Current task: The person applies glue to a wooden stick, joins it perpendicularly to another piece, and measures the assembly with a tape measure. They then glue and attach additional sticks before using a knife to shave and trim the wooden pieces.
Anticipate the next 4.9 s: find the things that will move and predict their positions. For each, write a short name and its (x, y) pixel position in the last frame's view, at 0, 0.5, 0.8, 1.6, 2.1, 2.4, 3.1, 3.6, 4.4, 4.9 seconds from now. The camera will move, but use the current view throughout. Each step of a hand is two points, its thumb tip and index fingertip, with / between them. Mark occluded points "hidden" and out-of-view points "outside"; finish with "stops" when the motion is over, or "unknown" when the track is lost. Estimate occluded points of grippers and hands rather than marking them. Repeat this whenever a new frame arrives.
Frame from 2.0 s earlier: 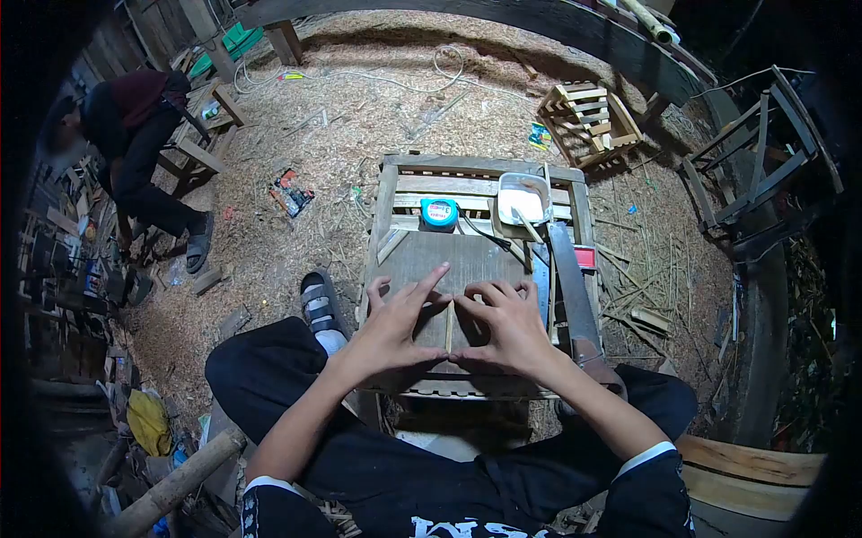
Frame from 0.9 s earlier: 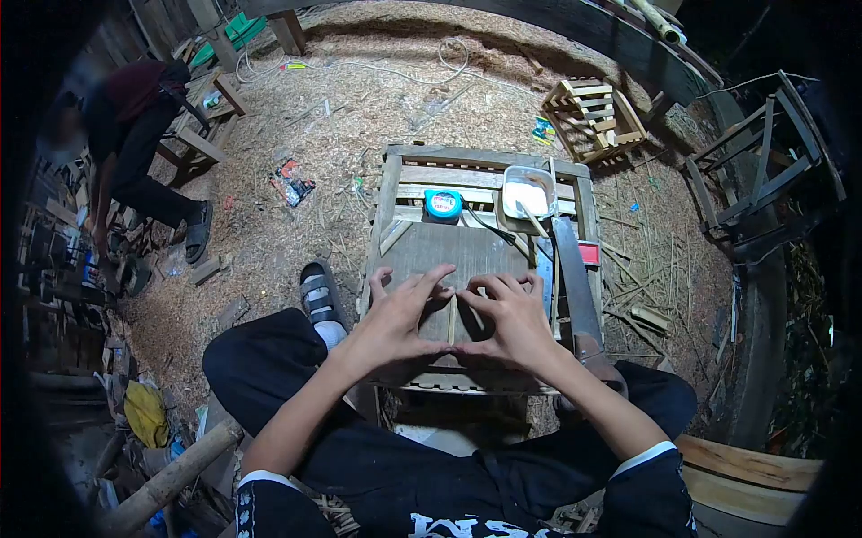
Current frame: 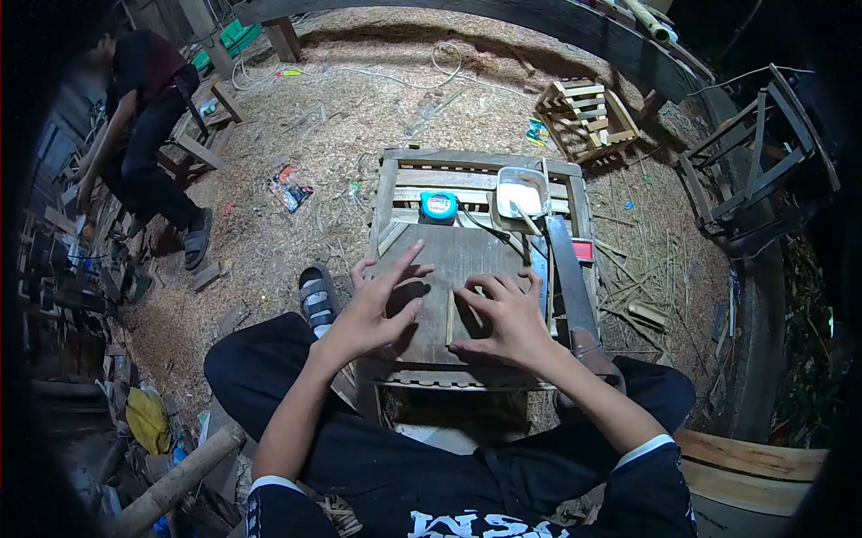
left hand: (419, 308)/(420, 239) (440, 348)/(451, 266) (444, 343)/(451, 257) (446, 343)/(451, 263) (446, 343)/(448, 263) (445, 345)/(447, 256) (429, 338)/(433, 297) (442, 340)/(446, 284) stops
right hand: (456, 343)/(458, 287) (456, 344)/(460, 288) (456, 345)/(461, 288) (456, 345)/(461, 286) (458, 345)/(458, 285) (463, 343)/(463, 285) (466, 362)/(457, 333) (465, 334)/(458, 307) stops

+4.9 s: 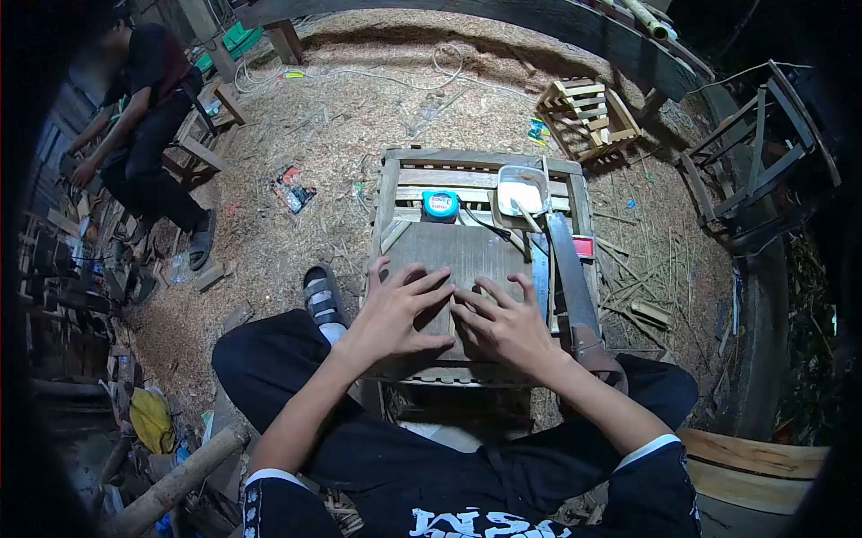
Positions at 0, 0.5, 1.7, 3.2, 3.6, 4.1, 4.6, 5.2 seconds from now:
right hand: (470, 325)/(459, 301) (469, 323)/(461, 301) (456, 324)/(454, 288) (456, 321)/(459, 301) (456, 320)/(460, 301) (491, 303)/(480, 280) (509, 306)/(500, 286) (464, 322)/(461, 296)

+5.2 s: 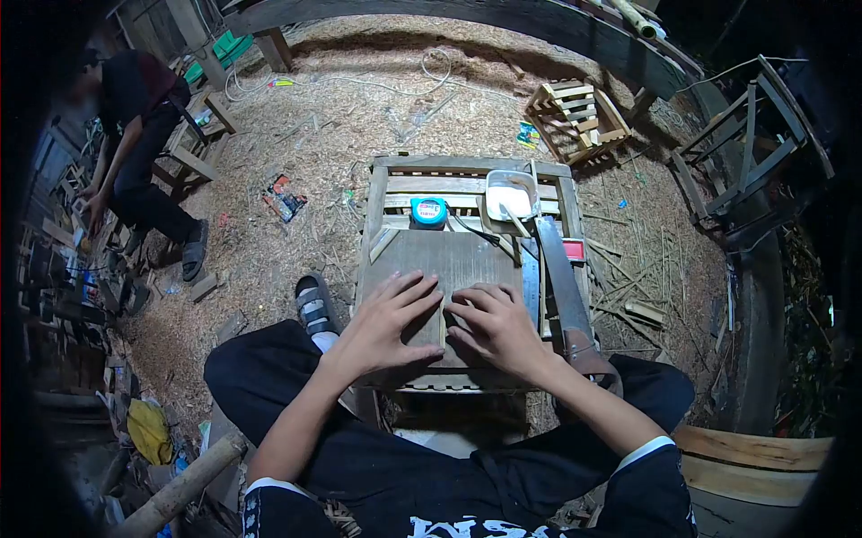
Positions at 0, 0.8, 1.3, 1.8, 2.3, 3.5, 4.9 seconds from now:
long thin wooden stick: (540, 243) (540, 243) (540, 243) (540, 243) (540, 243) (540, 243) (537, 205)
right hand: (455, 329)/(451, 303) (449, 330)/(447, 303) (449, 330)/(446, 304) (450, 329)/(448, 305) (449, 329)/(448, 305) (523, 302)/(519, 278) (566, 288)/(583, 267)

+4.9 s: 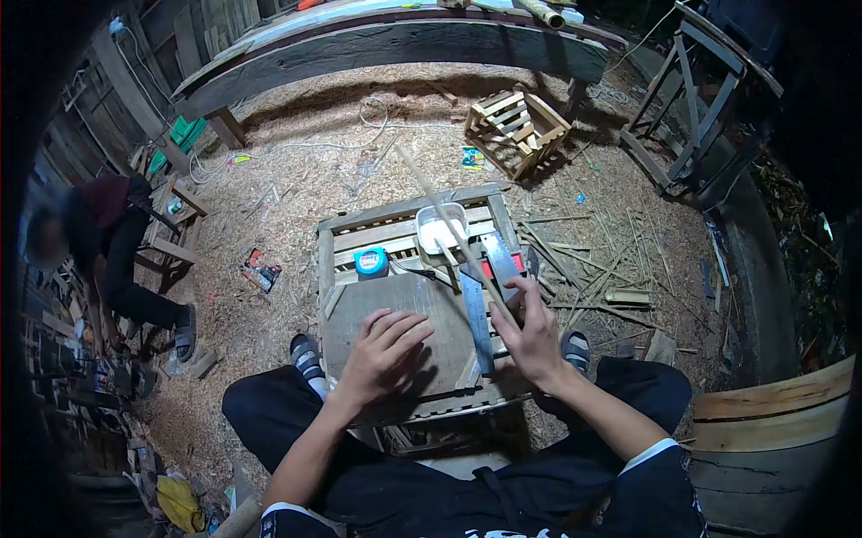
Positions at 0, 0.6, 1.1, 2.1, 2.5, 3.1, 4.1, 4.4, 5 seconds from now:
long thin wooden stick: (455, 233) (378, 333) (371, 330) (366, 305) (478, 237) (466, 255) (475, 297) stops
left hand: (416, 349)/(430, 325) (403, 337)/(407, 320) (389, 337)/(394, 316) (385, 345)/(408, 333) (386, 331)/(388, 309) (405, 386)/(406, 364) (382, 384)/(379, 362) (385, 386)/(384, 367) (388, 388)/(388, 377)
right hand: (495, 304)/(508, 279) (454, 342)/(459, 325) (459, 318)/(465, 296) (438, 369)/(429, 343) (438, 349)/(423, 334) (421, 341)/(411, 329) (452, 354)/(417, 344) (451, 359)/(416, 348) (453, 365)/(415, 347)

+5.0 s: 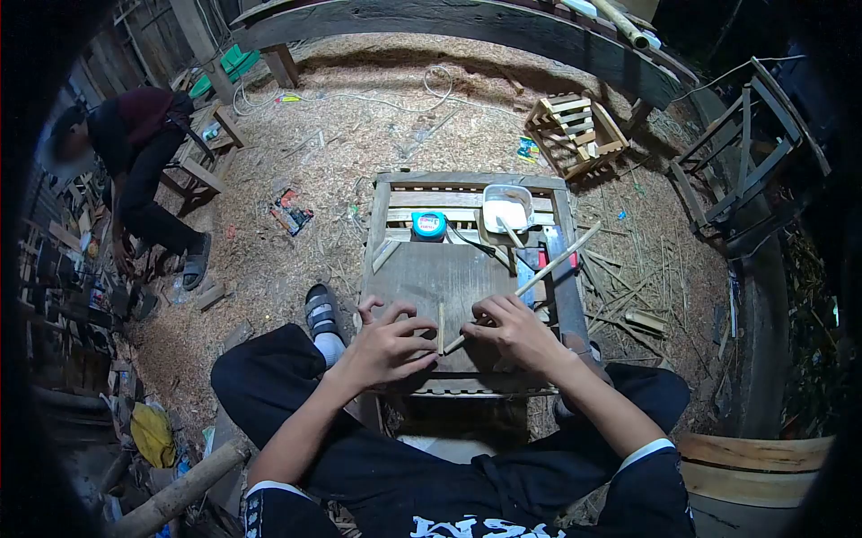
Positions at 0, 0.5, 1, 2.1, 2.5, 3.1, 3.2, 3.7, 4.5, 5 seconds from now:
long thin wooden stick: (527, 285) (526, 286) (522, 288) (510, 287) stops
right hand: (494, 346)/(464, 321) (499, 352)/(463, 322) (497, 351)/(461, 323) (488, 343)/(459, 322) (486, 340)/(457, 321) (489, 345)/(460, 323) (485, 339)/(460, 325) (486, 340)/(467, 324) (483, 341)/(468, 328) (475, 338)/(466, 327)

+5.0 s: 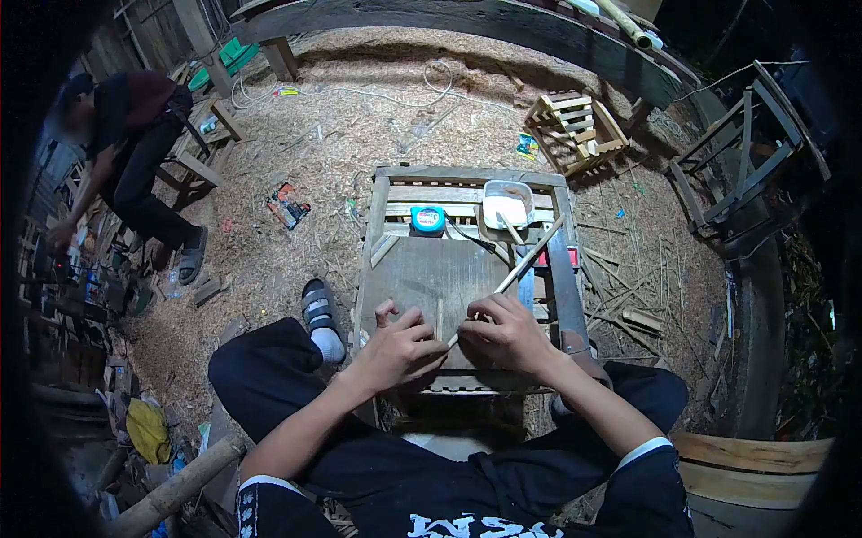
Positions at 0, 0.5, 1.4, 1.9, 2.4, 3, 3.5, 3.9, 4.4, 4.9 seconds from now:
blue tape measure: (428, 219) (428, 219) (425, 212) (424, 204) (491, 325) (487, 359) (488, 346) (507, 348) (513, 325) (507, 307)
left hand: (438, 356)/(446, 343) (438, 355)/(444, 344) (409, 255)/(411, 229) (408, 238)/(409, 207) (448, 342)/(454, 313) (459, 375)/(460, 360) (449, 372)/(447, 354) (441, 364)/(435, 348) (441, 365)/(432, 351) (446, 364)/(437, 344)
right hand: (474, 335)/(466, 324) (482, 338)/(463, 324) (423, 228)/(423, 201) (417, 219)/(421, 188) (478, 339)/(481, 309) (473, 370)/(474, 344) (476, 353)/(476, 331) (490, 351)/(479, 331) (500, 335)/(490, 318) (495, 321)/(489, 300)

